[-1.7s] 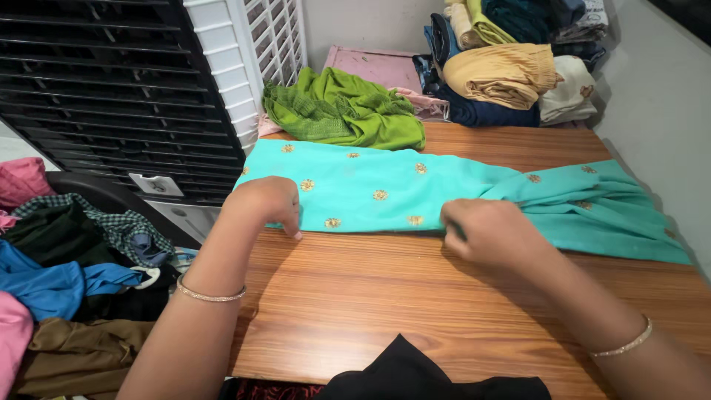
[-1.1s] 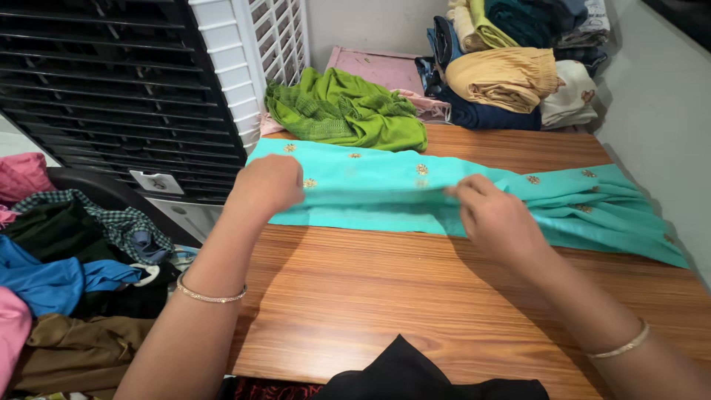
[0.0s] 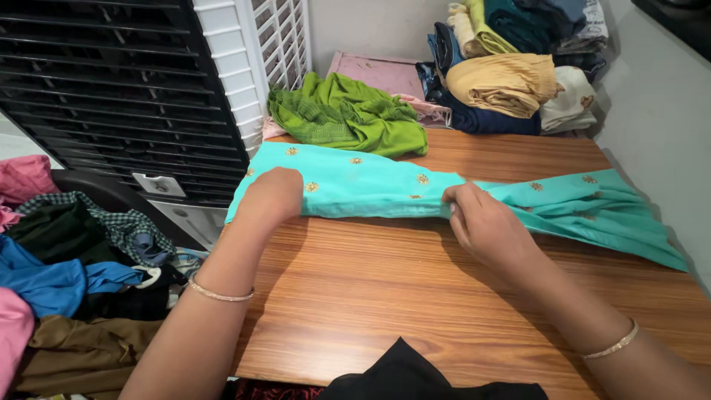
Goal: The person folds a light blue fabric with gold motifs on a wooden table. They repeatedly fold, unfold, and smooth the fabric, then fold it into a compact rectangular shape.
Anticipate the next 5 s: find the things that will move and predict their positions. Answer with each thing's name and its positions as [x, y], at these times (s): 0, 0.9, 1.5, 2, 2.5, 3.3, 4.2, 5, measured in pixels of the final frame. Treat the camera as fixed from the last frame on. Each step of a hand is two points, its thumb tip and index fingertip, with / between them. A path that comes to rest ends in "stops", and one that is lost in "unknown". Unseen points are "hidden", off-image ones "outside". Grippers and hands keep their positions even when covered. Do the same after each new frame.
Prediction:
light blue fabric with gold motifs: [428, 191] [403, 112] [376, 132] [368, 104] [367, 103] [417, 208] [427, 211] [431, 207]
left hand: [287, 202]/[287, 196] [260, 30]/[259, 16] [234, 43]/[229, 35] [233, 37]/[222, 26] [236, 49]/[230, 41] [205, 242]/[208, 236] [329, 198]/[327, 171] [327, 172]/[321, 151]
right hand: [451, 211]/[450, 199] [491, 106]/[489, 93] [445, 145]/[434, 134] [483, 82]/[472, 72] [472, 53]/[459, 54] [403, 260]/[394, 252] [364, 244]/[363, 240] [314, 231]/[313, 228]

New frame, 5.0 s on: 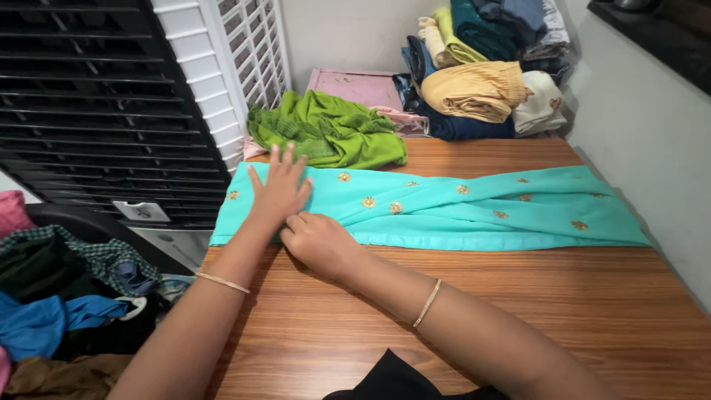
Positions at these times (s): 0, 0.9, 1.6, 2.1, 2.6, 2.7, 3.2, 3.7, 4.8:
left hand: [308, 183]/[301, 163] [274, 184]/[268, 163] [269, 186]/[262, 166] [270, 186]/[260, 164] [364, 252]/[353, 223] [364, 259]/[355, 222] [346, 224]/[349, 211] [345, 214]/[346, 203] [379, 231]/[378, 225]
right hand: [297, 243]/[296, 240] [527, 172]/[520, 158] [548, 128]/[553, 121] [568, 227]/[568, 215] [580, 229]/[592, 220] [563, 239]/[567, 230] [547, 225]/[541, 198] [536, 203]/[546, 197] [523, 237]/[518, 227]

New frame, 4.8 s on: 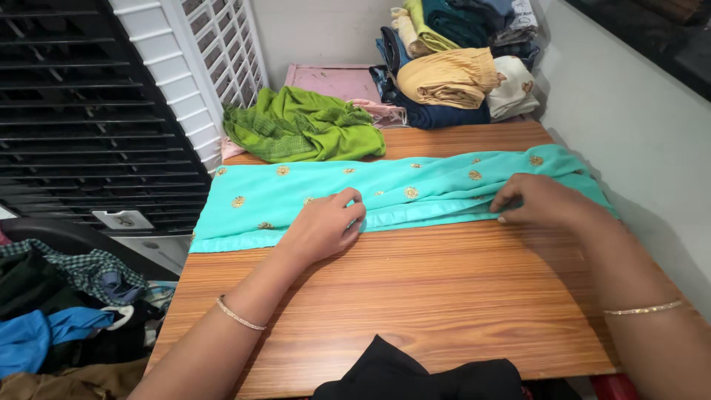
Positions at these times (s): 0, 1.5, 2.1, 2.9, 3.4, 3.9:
left hand: [358, 225]/[356, 219] [381, 246]/[378, 241] [384, 248]/[374, 243] [381, 238]/[371, 239] [380, 245]/[372, 244] [347, 222]/[344, 211]
right hand: [499, 221]/[495, 211] [519, 231]/[513, 226] [521, 239]/[513, 234] [525, 231]/[518, 229] [503, 209]/[494, 205] [462, 201]/[456, 176]

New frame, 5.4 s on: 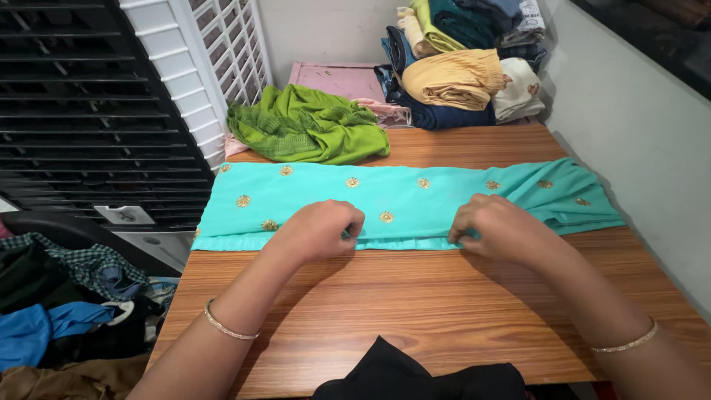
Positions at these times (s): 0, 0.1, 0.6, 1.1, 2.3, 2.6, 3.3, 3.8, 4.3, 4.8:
light blue fabric with gold motifs: [403, 207] [403, 207] [403, 207] [403, 203] [403, 196] [402, 190] [400, 168] [375, 99] [375, 163] [383, 119]
left hand: [349, 241]/[349, 236] [349, 243]/[347, 239] [366, 262]/[353, 244] [357, 213]/[353, 214] [349, 227]/[355, 223] [343, 203]/[349, 197] [314, 149]/[323, 137] [268, 32]/[267, 22] [281, 69]/[291, 53] [282, 77]/[284, 77]
right hand: [463, 247]/[453, 239] [462, 248]/[454, 240] [454, 247]/[455, 241] [459, 212]/[448, 207] [451, 223]/[451, 212] [443, 226]/[442, 212] [452, 168]/[452, 163] [435, 69]/[441, 58] [433, 168]/[433, 161] [470, 61]/[469, 51]

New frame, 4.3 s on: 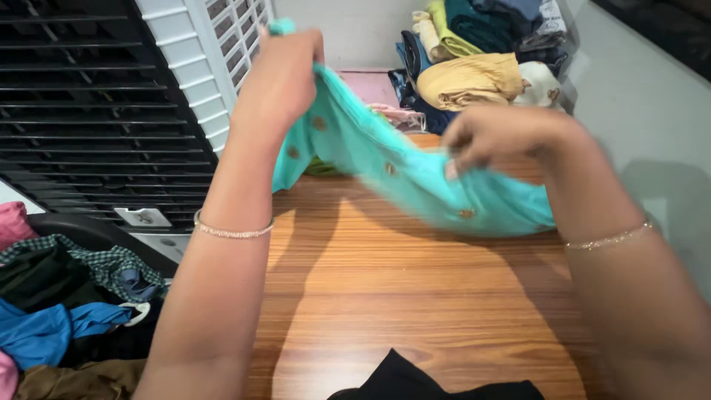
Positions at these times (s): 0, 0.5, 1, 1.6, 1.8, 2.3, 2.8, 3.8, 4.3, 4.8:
light blue fabric with gold motifs: [394, 169] [404, 124] [413, 206] [412, 196] [411, 194] [412, 190] [411, 181] [401, 177] [394, 194] [396, 190]
left hand: [301, 71]/[311, 56] [302, 80]/[304, 80] [292, 232]/[293, 221] [288, 206]/[285, 205] [384, 242]/[382, 223] [387, 218]/[387, 205] [343, 189]/[349, 179] [185, 144]/[190, 139] [184, 146]/[187, 141] [198, 157]/[198, 150]
right hand: [454, 175]/[454, 167] [497, 65]/[496, 55] [439, 246]/[434, 232] [409, 229]/[406, 226] [409, 228]/[410, 229] [406, 218]/[410, 218] [450, 194]/[445, 177] [442, 210]/[455, 173] [441, 223]/[446, 203] [450, 187]/[450, 168]

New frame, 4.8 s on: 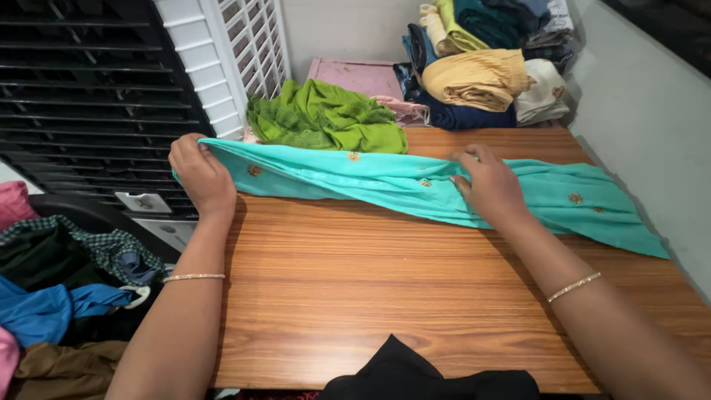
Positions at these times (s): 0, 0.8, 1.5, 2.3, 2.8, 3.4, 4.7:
left hand: [204, 145]/[205, 138] [215, 152]/[218, 146] [214, 155]/[221, 151] [209, 154]/[217, 151] [205, 152]/[211, 149] [204, 152]/[211, 150] [187, 138]/[193, 134]
right hand: [453, 181]/[454, 161] [448, 207]/[441, 202] [445, 202]/[446, 191] [440, 197]/[431, 192] [426, 205]/[428, 196] [426, 191]/[431, 165] [469, 176]/[468, 166]

